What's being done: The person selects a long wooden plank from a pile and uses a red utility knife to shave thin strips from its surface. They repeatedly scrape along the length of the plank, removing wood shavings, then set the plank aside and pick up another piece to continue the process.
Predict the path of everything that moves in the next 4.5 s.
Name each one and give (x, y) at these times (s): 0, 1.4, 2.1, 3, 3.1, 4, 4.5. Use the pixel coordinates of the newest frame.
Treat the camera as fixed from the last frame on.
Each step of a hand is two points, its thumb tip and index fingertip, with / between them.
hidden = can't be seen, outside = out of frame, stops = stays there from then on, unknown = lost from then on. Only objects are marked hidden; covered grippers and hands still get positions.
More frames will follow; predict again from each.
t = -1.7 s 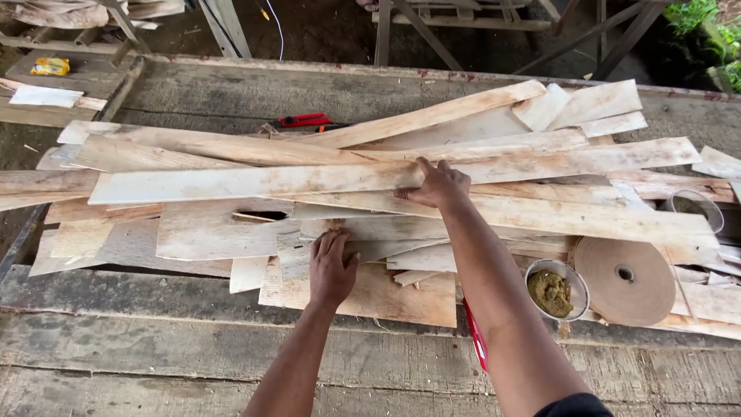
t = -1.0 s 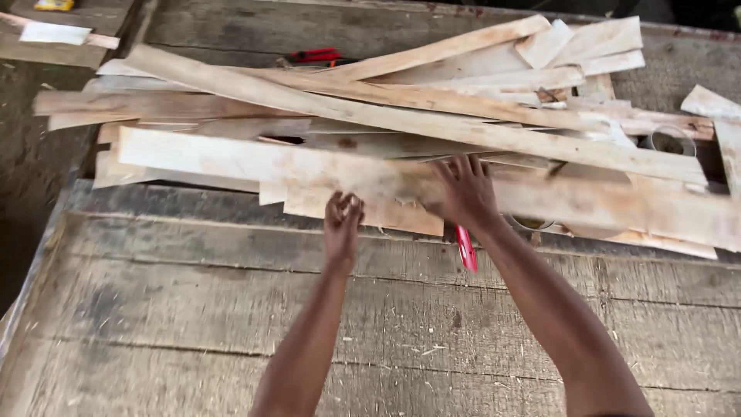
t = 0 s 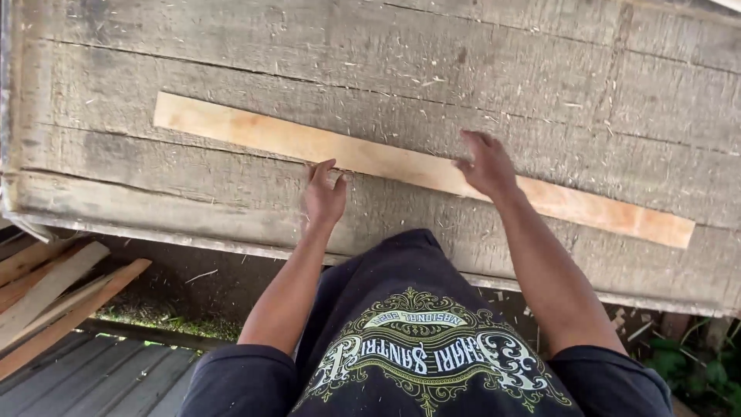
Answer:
long orange-tinted wood veneer strip: (411, 167) (423, 154) (407, 156) (405, 167) (411, 180) (385, 137) (338, 100)
left hand: (344, 178)/(334, 162) (380, 156)/(383, 160) (344, 201)/(340, 170) (344, 196)/(331, 184) (346, 197)/(334, 190) (309, 185)/(296, 153) (241, 124)/(233, 86)
right hand: (458, 161)/(462, 133) (485, 162)/(481, 158) (449, 183)/(459, 141) (458, 186)/(457, 174) (444, 209)/(452, 178) (428, 161)/(423, 129) (400, 131)/(398, 98)

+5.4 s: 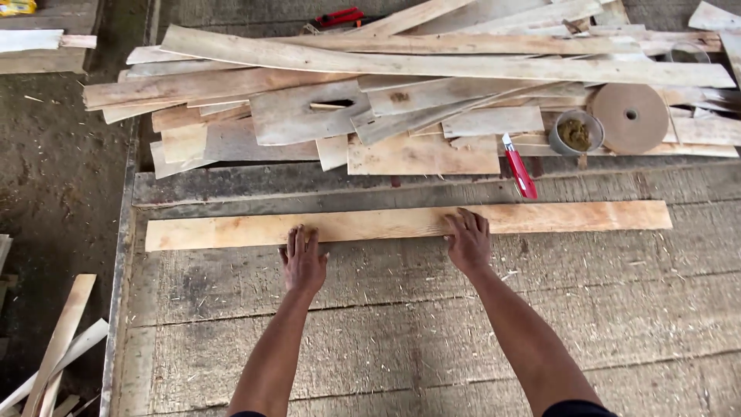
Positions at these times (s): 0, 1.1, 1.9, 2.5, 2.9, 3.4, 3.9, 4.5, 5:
long orange-tinted wood veneer strip: (408, 222) (389, 207) (390, 206) (401, 205) (406, 204) (404, 206) (397, 206) (415, 203) (405, 203)
left hand: (327, 255)/(317, 230) (322, 227)/(306, 207) (366, 225)/(353, 205) (364, 222)/(351, 201) (365, 222)/(352, 201) (381, 230)/(365, 201) (377, 231)/(371, 206) (466, 241)/(459, 215) (463, 246)/(456, 217)
right hand: (449, 236)/(447, 218) (429, 216)/(430, 195) (416, 225)/(419, 197) (463, 225)/(475, 205) (467, 223)/(479, 201) (467, 226)/(479, 201) (467, 225)/(478, 202) (481, 233)/(481, 198) (560, 103)/(576, 71)

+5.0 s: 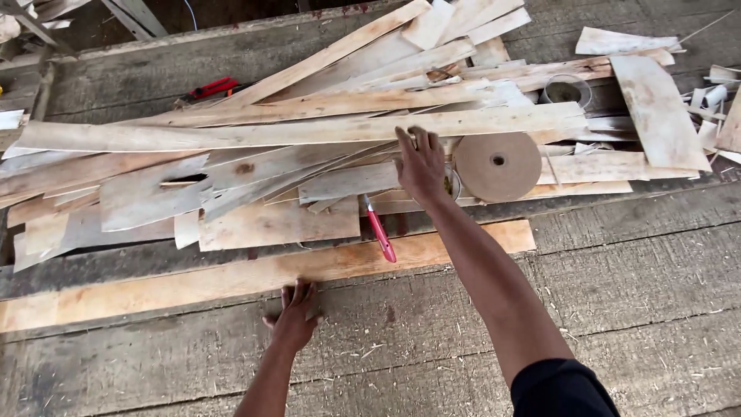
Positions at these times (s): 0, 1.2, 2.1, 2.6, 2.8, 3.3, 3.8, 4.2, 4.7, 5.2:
long pale wood veneer strip: (318, 132) (348, 204) (347, 291) (423, 389) (388, 409) outside outside outside outside outside
red utility knife: (380, 233) (380, 233) (380, 233) (380, 233) (380, 233) (380, 233) (380, 233) (380, 232) (400, 240) (505, 399)
left hand: (320, 317)/(316, 284) (348, 351)/(343, 327) outside outside outside outside outside outside/(370, 404) outside/(370, 401) outside
right hand: (397, 159)/(399, 127) (426, 279)/(430, 280) outside/(328, 405) outside outside outside (422, 371)/(430, 347) (396, 277)/(387, 245) (399, 276)/(398, 267) outside/(510, 413)

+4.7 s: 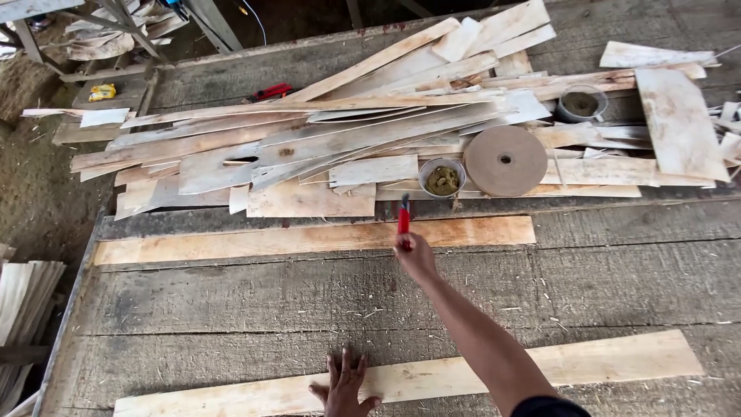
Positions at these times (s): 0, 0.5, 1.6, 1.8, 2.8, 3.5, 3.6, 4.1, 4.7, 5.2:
long pale wood veneer strip: (405, 381) (374, 381) (408, 382) (409, 379) (363, 378) (360, 374) (360, 374) (357, 373) stops
red utility knife: (404, 222) (486, 375) (485, 391) (484, 383) (495, 374) (495, 370) (495, 369) (497, 377) outside (497, 367)
left hand: (385, 398)/(363, 356) outside/(391, 396) (451, 412)/(445, 374) (453, 400)/(450, 366) (459, 393)/(470, 366) (461, 387)/(468, 360) stops
right hand: (394, 247)/(395, 240) (472, 411)/(484, 382) (485, 405)/(489, 407) (482, 400)/(492, 398) (491, 386)/(502, 384) (493, 385)/(502, 385) (492, 384)/(500, 386) (491, 395)/(501, 398) outside (495, 386)/(501, 384)

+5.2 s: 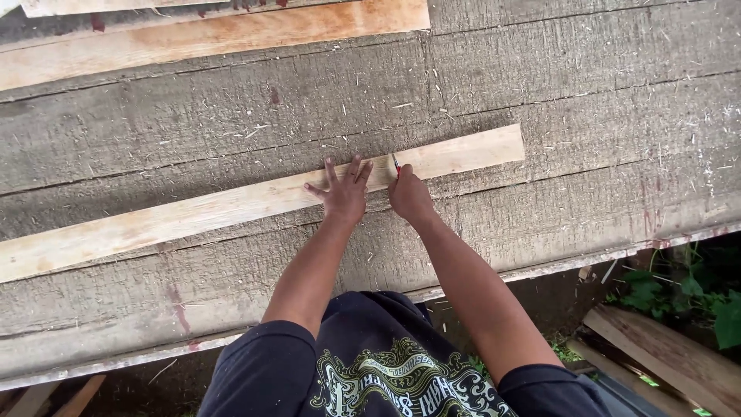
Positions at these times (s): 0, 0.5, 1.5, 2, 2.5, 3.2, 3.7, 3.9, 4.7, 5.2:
red utility knife: (398, 170) (396, 168) (395, 178) (398, 208) (395, 167) (392, 170) (396, 190) (401, 209) (429, 208) (434, 203)
left hand: (363, 190)/(367, 165) (364, 190)/(369, 166) (360, 190)/(367, 164) (355, 192)/(365, 165) (361, 188)/(368, 164) (360, 190)/(365, 165) (359, 188)/(366, 163) (359, 187)/(366, 163) (367, 178)/(361, 175) (391, 202)/(392, 176)
right hand: (395, 182)/(401, 181) (392, 180)/(399, 179) (393, 194)/(399, 191) (399, 221)/(399, 222) (395, 179)/(399, 177) (389, 186)/(396, 183) (391, 207)/(398, 203) (391, 223)/(398, 219) (433, 179)/(436, 186) (425, 184)/(436, 190)

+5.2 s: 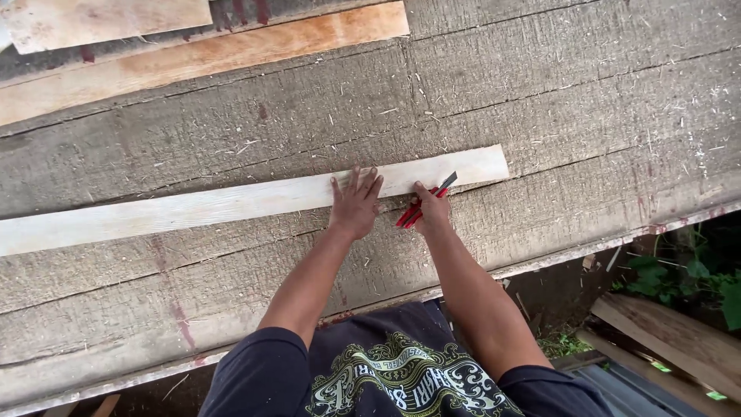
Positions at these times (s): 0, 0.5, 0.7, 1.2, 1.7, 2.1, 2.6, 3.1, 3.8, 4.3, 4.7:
long pale wood veneer strip: (245, 202) (245, 197) (240, 200) (203, 209) (200, 208) (242, 212) (286, 207) (297, 207) (282, 206) (269, 203) (272, 209)
red utility knife: (424, 203) (428, 195) (431, 197) (381, 222) (361, 218) (385, 209) (408, 198) (357, 218) (325, 215) (307, 212) (297, 198)
left hand: (380, 205)/(380, 180) (382, 209)/(376, 176) (378, 211)/(378, 179) (300, 216)/(278, 182) (259, 222)/(245, 185) (282, 221)/(272, 189) (304, 205)/(289, 203) (301, 220)/(301, 193) (283, 226)/(285, 192) (266, 223)/(250, 199) (279, 224)/(253, 199)
right hand: (414, 184)/(425, 189) (410, 181)/(416, 192) (414, 185)/(420, 196) (364, 207)/(369, 213) (351, 200)/(352, 208) (382, 187)/(379, 196) (409, 175)/(411, 174) (352, 206)/(353, 209) (325, 222)/(330, 219) (308, 222)/(313, 219) (296, 210)/(301, 209)

